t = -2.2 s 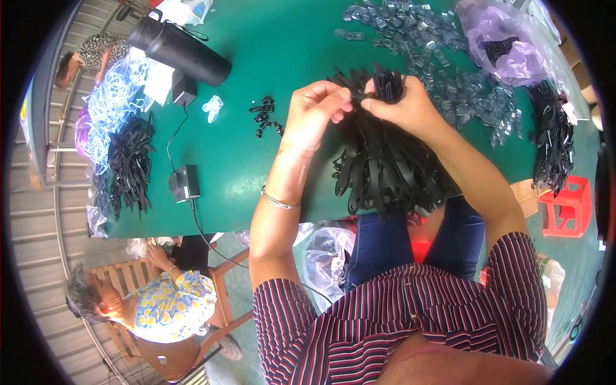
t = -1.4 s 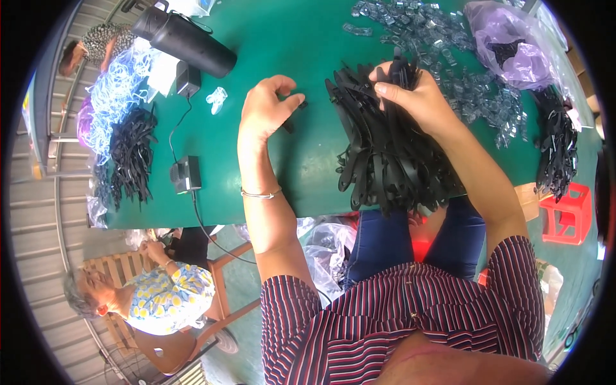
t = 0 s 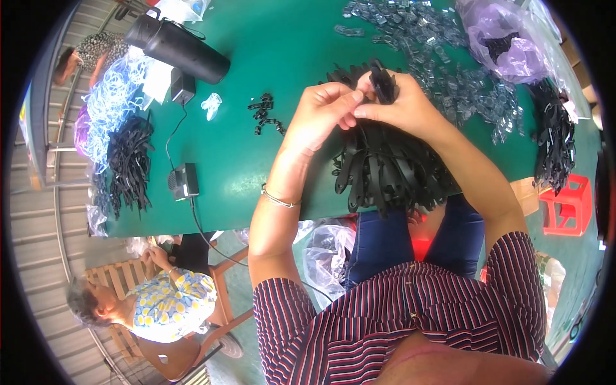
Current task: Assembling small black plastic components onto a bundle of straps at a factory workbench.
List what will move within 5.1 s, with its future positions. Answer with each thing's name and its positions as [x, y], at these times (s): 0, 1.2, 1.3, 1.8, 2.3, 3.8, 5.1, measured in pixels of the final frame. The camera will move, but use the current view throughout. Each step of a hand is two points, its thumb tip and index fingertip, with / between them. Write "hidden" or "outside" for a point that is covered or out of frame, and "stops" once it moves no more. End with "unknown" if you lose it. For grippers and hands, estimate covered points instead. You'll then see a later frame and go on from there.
small pile of black plastic clips: [264, 113] [264, 113] [267, 110] [285, 100] [303, 90] [289, 85] [289, 85]
left hand: [359, 94]/[360, 102] [268, 91]/[249, 78] [286, 111]/[261, 87] [314, 77]/[304, 64] [312, 104]/[313, 92] [340, 89]/[343, 80] [321, 81]/[322, 79]
right hand: [362, 110]/[365, 94] [370, 97]/[362, 76] [368, 98]/[363, 79] [367, 94]/[365, 85] [367, 91]/[365, 81] [363, 102]/[370, 99] [377, 86]/[363, 79]

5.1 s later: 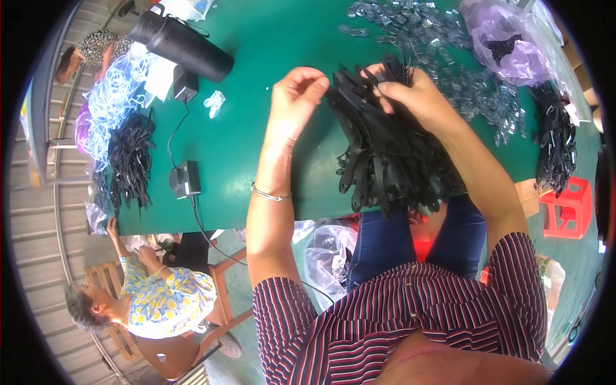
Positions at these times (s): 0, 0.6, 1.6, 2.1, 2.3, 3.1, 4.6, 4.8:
left hand: [326, 79]/[326, 77] [312, 97]/[309, 90] [350, 91]/[347, 88] [356, 93]/[358, 94] [359, 94]/[360, 99] [350, 89]/[350, 94] [347, 88]/[352, 82] [349, 90]/[353, 83]
right hand: [382, 85]/[368, 79] [377, 89]/[374, 82] [370, 103]/[374, 86] [370, 103]/[370, 87] [368, 105]/[369, 90] [371, 101]/[371, 94] stops

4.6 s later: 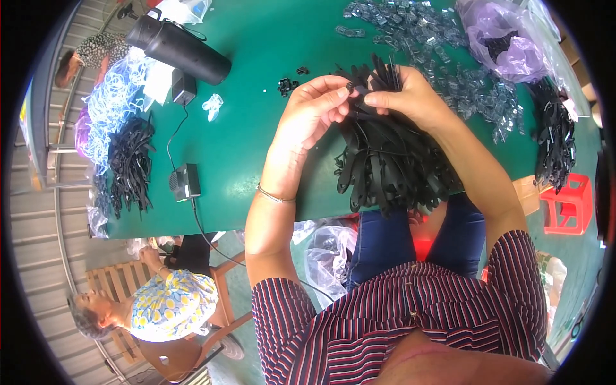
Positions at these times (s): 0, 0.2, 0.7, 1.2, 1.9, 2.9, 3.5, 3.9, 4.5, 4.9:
small black plastic clip: [349, 88] [351, 89] [352, 91] [357, 92] [361, 96] hidden hidden hidden hidden hidden
small black plastic clip: hidden hidden hidden hidden hidden hidden [342, 82] [359, 93] stops
left hand: [343, 89]/[348, 83] [345, 91]/[349, 84] [345, 88]/[348, 83] [350, 91]/[350, 85] [361, 92]/[360, 99] [303, 79]/[298, 72] [338, 89]/[336, 75] [361, 102]/[359, 88] [363, 107]/[363, 91] [368, 106]/[363, 94]

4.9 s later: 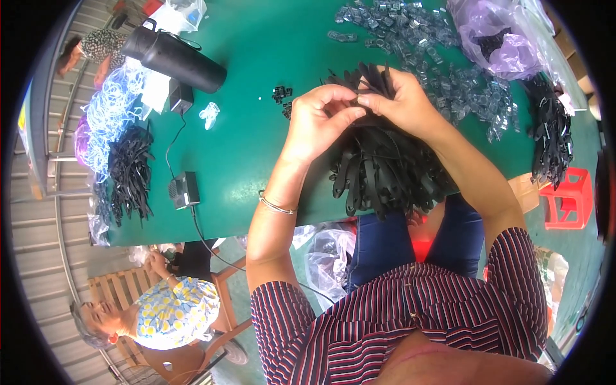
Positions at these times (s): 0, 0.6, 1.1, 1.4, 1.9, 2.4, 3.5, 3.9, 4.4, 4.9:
left hand: [361, 111]/[356, 99] [356, 103]/[351, 100] [357, 102]/[357, 99] [361, 105]/[361, 101] [368, 103]/[367, 102] [357, 103]/[353, 98] [350, 100]/[357, 102] [355, 101]/[356, 98] [356, 102]/[351, 100] [358, 106]/[350, 100]

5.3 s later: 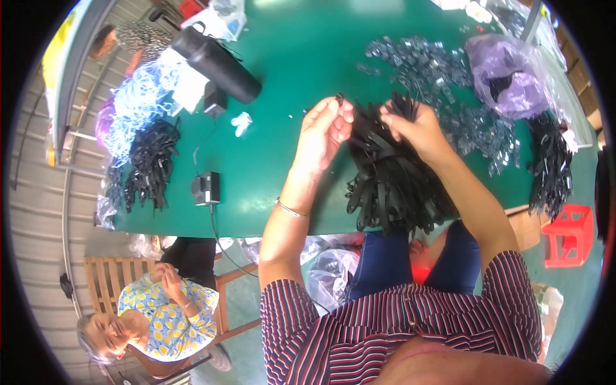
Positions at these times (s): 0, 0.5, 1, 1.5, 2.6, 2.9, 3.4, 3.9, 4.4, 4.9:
bundle of black straps: [395, 168] [389, 166] [390, 173] [391, 173] [382, 174] [394, 176] [391, 168] [397, 167] stops
small black plastic clip: [340, 98] [295, 79] [369, 130] [375, 121] hidden hidden hidden hidden hidden hidden
left hand: [333, 101]/[348, 105] [293, 89]/[296, 81] [368, 139]/[367, 134] [374, 125]/[375, 123] unknown
right hand: [387, 117]/[387, 110] [383, 116]/[383, 111] [382, 117]/[381, 114] [382, 116]/[380, 116] [370, 130]/[370, 128] [378, 127]/[378, 127] [384, 116]/[381, 116] [389, 121]/[382, 117] [383, 127]/[385, 120] [383, 130]/[387, 121]

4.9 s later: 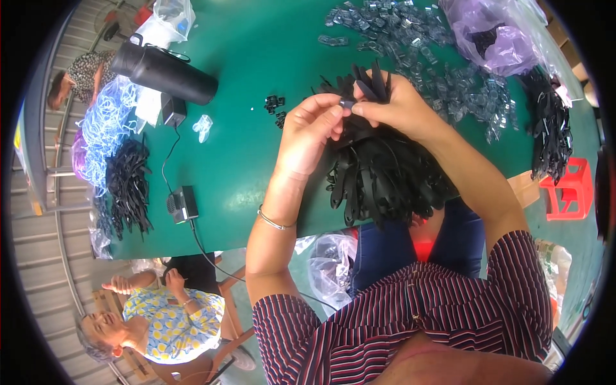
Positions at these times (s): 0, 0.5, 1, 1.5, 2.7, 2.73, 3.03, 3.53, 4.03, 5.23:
small black plastic clip: hidden hidden hidden hidden [313, 99] [319, 100] [344, 104] [349, 106] [349, 109] hidden
left hand: [340, 106]/[344, 101] [345, 109]/[348, 114] [331, 101]/[333, 107] [331, 106]/[331, 112] [311, 111]/[307, 101] [319, 109]/[314, 98] [339, 110]/[336, 99] [339, 110]/[339, 101] [343, 107]/[346, 106] [278, 125]/[275, 116]
right hand: [356, 109]/[360, 96] [352, 120]/[353, 106] [360, 104]/[356, 97] [366, 83]/[359, 80] [361, 101]/[358, 84] [360, 103]/[357, 86] [357, 111]/[354, 94] [356, 111]/[361, 101] [356, 115]/[356, 99] [359, 97]/[357, 91]

